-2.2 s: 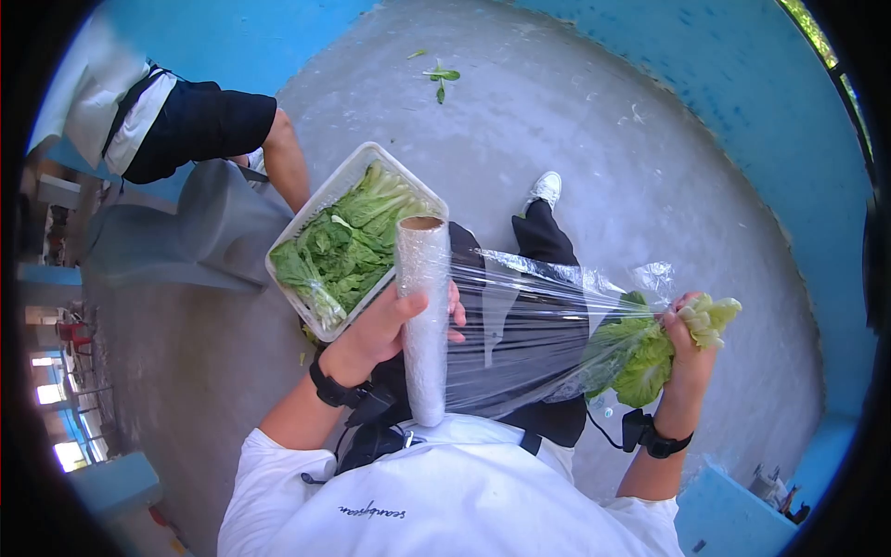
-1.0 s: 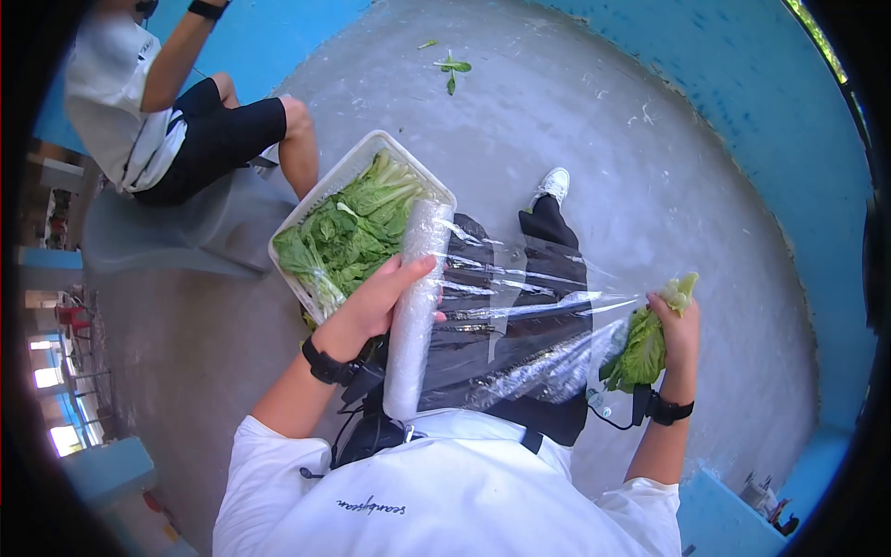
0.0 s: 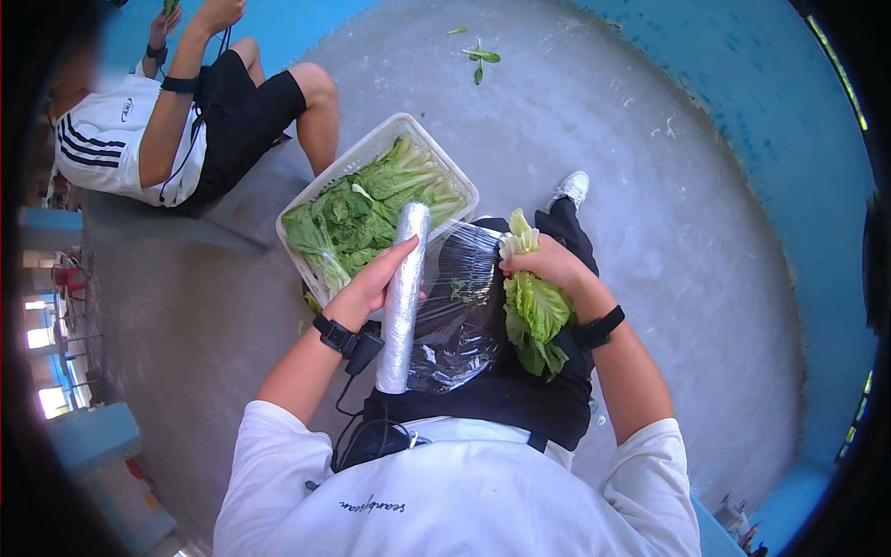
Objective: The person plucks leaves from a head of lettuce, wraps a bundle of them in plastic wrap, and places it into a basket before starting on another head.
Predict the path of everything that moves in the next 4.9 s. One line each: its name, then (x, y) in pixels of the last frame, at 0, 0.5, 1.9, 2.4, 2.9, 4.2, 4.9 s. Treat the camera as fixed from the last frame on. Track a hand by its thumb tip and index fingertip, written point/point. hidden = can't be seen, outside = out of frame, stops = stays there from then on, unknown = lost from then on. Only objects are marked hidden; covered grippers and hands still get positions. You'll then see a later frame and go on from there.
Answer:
roll of plastic wrap: (402, 298) (387, 290) (347, 245) stops
bundle of lettuce leaves: (532, 299) (535, 291) (535, 288) (581, 310) (554, 293) (682, 450) (665, 455)
sheet of clear plastic wrap: (459, 304) (449, 299) (482, 275) (493, 315) (463, 311) (629, 358) (651, 353)
left hand: (414, 237)/(421, 257) (386, 221)/(399, 241) (470, 309)/(453, 304) (436, 307)/(426, 305) (414, 312)/(418, 287) (580, 326)/(590, 302) (624, 319)/(624, 308)
right hand: (504, 266)/(504, 264) (507, 260)/(506, 256) (510, 256)/(513, 251) (561, 273)/(563, 264) (525, 261)/(528, 254) (718, 414)/(728, 398) (699, 420)/(696, 413)

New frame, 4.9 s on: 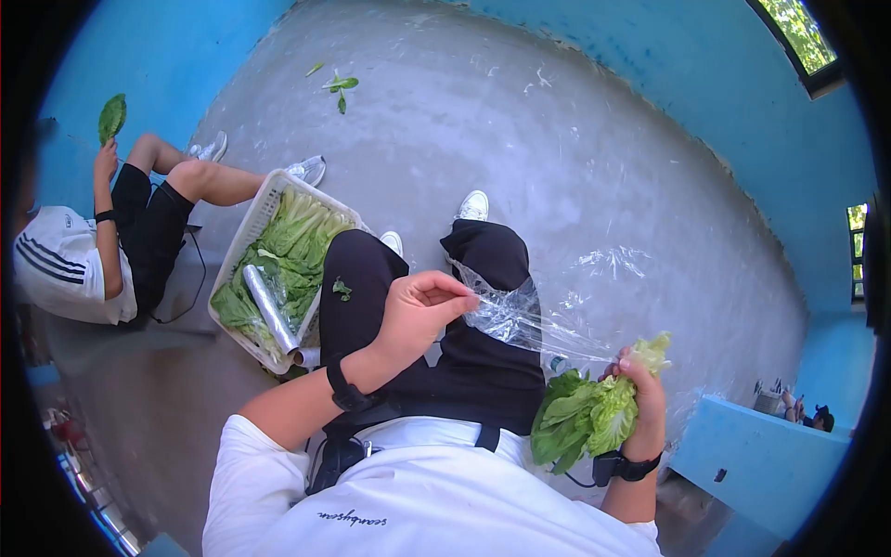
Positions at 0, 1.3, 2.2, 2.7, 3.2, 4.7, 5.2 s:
bundle of lettuce leaves: (601, 407) (552, 353) (571, 352) (580, 370) (581, 367) (511, 344) (520, 341)
sheet of clear plastic wrap: (529, 320) (471, 300) (483, 310) (502, 319) (497, 315) (458, 297) (459, 294)
left hand: (472, 304)/(469, 293) (402, 267)/(406, 264) (421, 294)/(426, 276) (443, 300)/(443, 287) (437, 297)/(454, 297) (437, 285)/(467, 282) (417, 289)/(426, 292)
right hand: (625, 362)/(623, 356) (528, 338)/(529, 312) (556, 334)/(550, 317) (563, 353)/(557, 340) (576, 339)/(571, 324) (496, 300)/(499, 294) (513, 289)/(512, 285)

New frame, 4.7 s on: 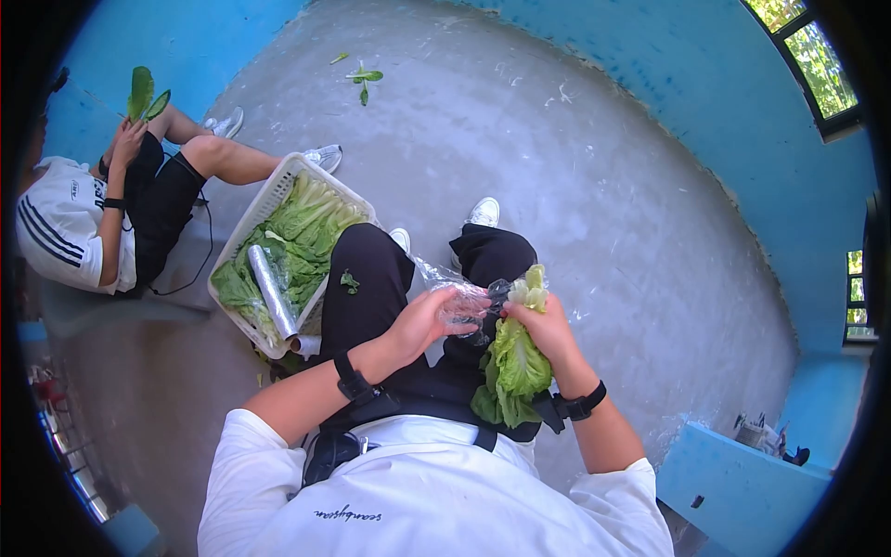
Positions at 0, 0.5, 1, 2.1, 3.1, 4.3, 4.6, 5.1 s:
bundle of lettuce leaves: (517, 351) (524, 349) (529, 350) (531, 351) (544, 358) (514, 351) (512, 352) (523, 335)
sheet of clear plastic wrap: (471, 301) (470, 298) (474, 304) (474, 300) (498, 304) (538, 286) (534, 282) (472, 337)
left hand: (452, 287)/(481, 287) (430, 289)/(438, 293) (422, 304)/(423, 298) (415, 269)/(417, 263) (496, 289)/(485, 295) (517, 357)/(524, 299) (516, 350)/(521, 298) (502, 306)/(506, 266)
right hand: (506, 307)/(510, 302) (523, 298)/(522, 294) (531, 297)/(530, 297) (535, 300)/(528, 302) (532, 331)/(538, 314) (491, 323)/(496, 302) (488, 321)/(497, 296) (514, 296)/(520, 283)

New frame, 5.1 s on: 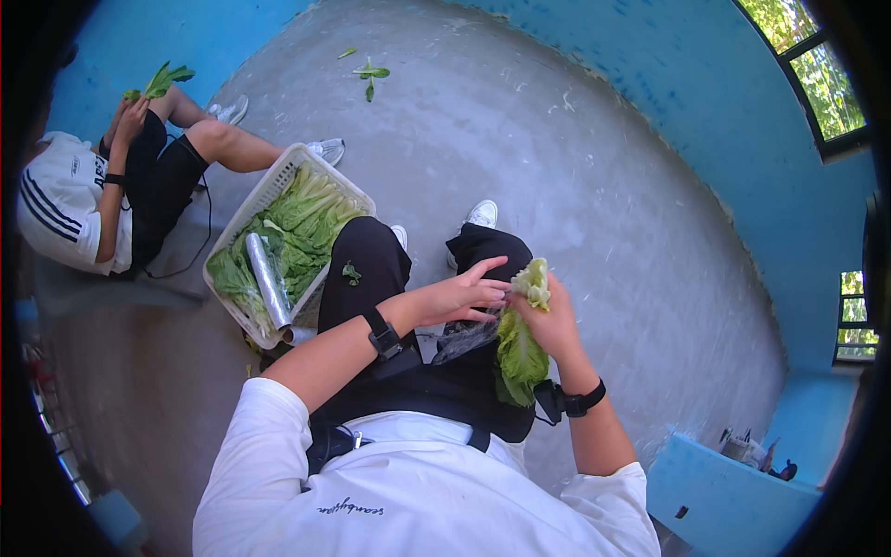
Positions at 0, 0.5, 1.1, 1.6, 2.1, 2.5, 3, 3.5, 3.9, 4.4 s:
bundle of lettuce leaves: (522, 334) (566, 330) (520, 344) (522, 346) (554, 352) (515, 335) (506, 333) (505, 334) (503, 332) (496, 339)
sheet of clear plastic wrap: (471, 334) (504, 300) (479, 301) (485, 290) (498, 293) (481, 295) (475, 292) (500, 280) (503, 280) (506, 275)
left hand: (502, 304)/(507, 266) (491, 311)/(496, 316) (475, 296)/(473, 300) (453, 268)/(456, 276) (470, 297)/(479, 289) (480, 314)/(486, 306) (470, 278)/(468, 284) (495, 281)/(490, 288) (504, 281)/(500, 289) (507, 289)/(506, 289)
right hand: (515, 295)/(521, 283) (575, 280)/(572, 279) (501, 312)/(499, 307) (504, 313)/(503, 307) (554, 306)/(549, 301) (508, 287)/(511, 283) (495, 288)/(511, 276) (503, 277)/(518, 267) (517, 276)/(513, 271) (510, 291)/(503, 284)

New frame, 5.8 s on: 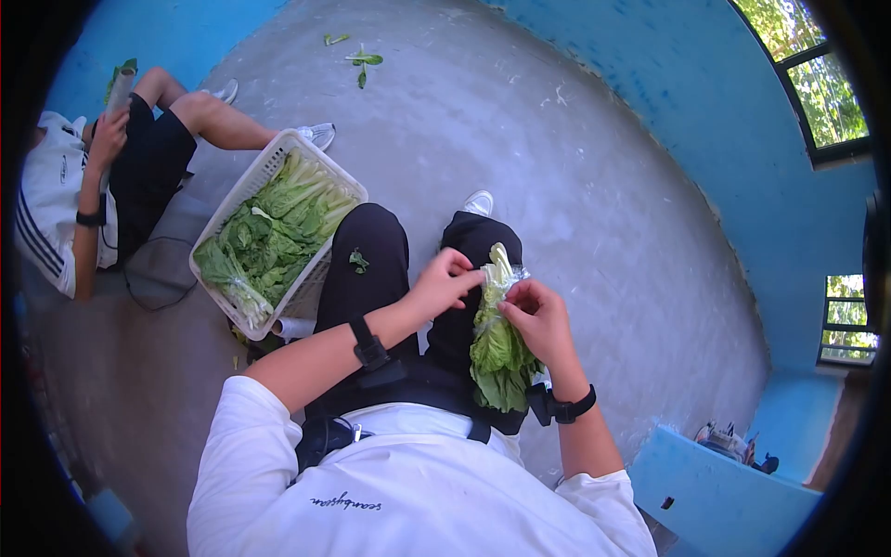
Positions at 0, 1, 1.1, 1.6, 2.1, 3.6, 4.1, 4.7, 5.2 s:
bundle of lettuce leaves: (500, 330) (494, 321) (494, 321) (491, 329) (509, 314) (476, 309) (477, 312) (476, 305) (517, 308)
sheet of clear plastic wrap: (498, 287) (491, 312) (491, 313) (485, 306) (511, 287) (488, 286) (487, 285) (484, 281) (528, 285)
left hand: (483, 274)/(471, 268) (495, 299)/(477, 279) (496, 298)/(477, 281) (495, 292)/(472, 280) (502, 295)/(481, 248) (490, 314)/(477, 256) (497, 315)/(486, 256) (483, 303)/(478, 247) (520, 348)/(490, 240)
right hand: (504, 306)/(510, 301) (471, 376)/(462, 359) (471, 380)/(462, 365) (488, 319)/(509, 271) (491, 323)/(513, 266) (514, 282)/(514, 278) (498, 284)/(495, 288) (520, 281)/(532, 257) (517, 275)/(507, 261)

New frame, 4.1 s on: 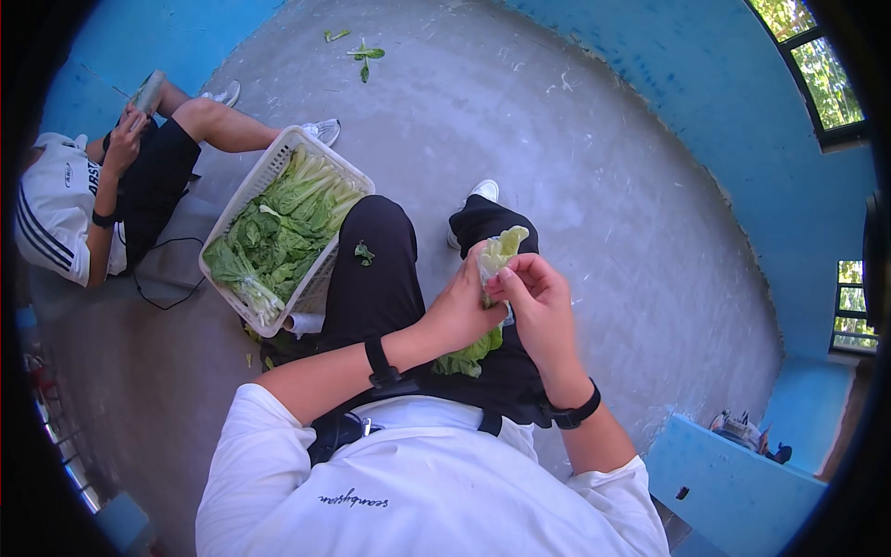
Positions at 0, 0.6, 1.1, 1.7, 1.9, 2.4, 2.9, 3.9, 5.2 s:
bundle of lettuce leaves: (484, 299) (484, 292) (524, 293) (524, 305) (520, 290) (510, 287) (487, 308) (477, 296) (484, 313)
sheet of clear plastic wrap: (494, 272) (492, 267) (535, 269) (539, 278) (530, 265) (522, 261) (500, 283) (488, 268) (493, 289)
left hand: (505, 302)/(493, 242) (491, 290)/(484, 233) (528, 335)/(495, 224) (524, 338)/(526, 266) (515, 319)/(510, 251) (518, 317)/(506, 236) (509, 326)/(514, 259) (499, 300)/(497, 256) (500, 320)/(496, 269)
right hand: (504, 269)/(501, 273) (527, 266)/(539, 241) (523, 259)/(513, 245) (532, 271)/(522, 238) (510, 262)/(513, 233) (504, 248)/(509, 237) (487, 278)/(495, 243) (493, 267)/(515, 210) (488, 280)/(475, 260)

